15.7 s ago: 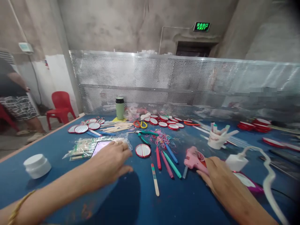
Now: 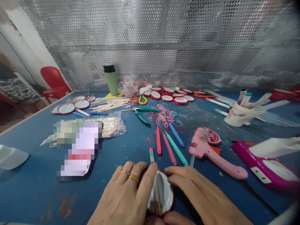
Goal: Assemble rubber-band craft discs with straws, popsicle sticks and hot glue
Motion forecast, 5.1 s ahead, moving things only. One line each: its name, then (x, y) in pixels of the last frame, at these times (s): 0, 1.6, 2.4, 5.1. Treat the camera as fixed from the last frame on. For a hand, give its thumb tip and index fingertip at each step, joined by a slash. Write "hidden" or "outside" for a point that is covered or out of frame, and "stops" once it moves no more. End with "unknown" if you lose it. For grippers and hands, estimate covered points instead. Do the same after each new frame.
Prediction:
red and white disc with rubber bands: (160, 194) (174, 194) (153, 197) hidden
popsicle stick with colored stripes: (152, 159) (170, 155) (157, 166) (149, 158)
left hand: (158, 208)/(157, 167) (151, 222)/(153, 181) (150, 178)/(147, 182) unknown
right hand: (170, 213)/(166, 180) (170, 203)/(178, 158) outside/(169, 173) (167, 115)/(163, 124)

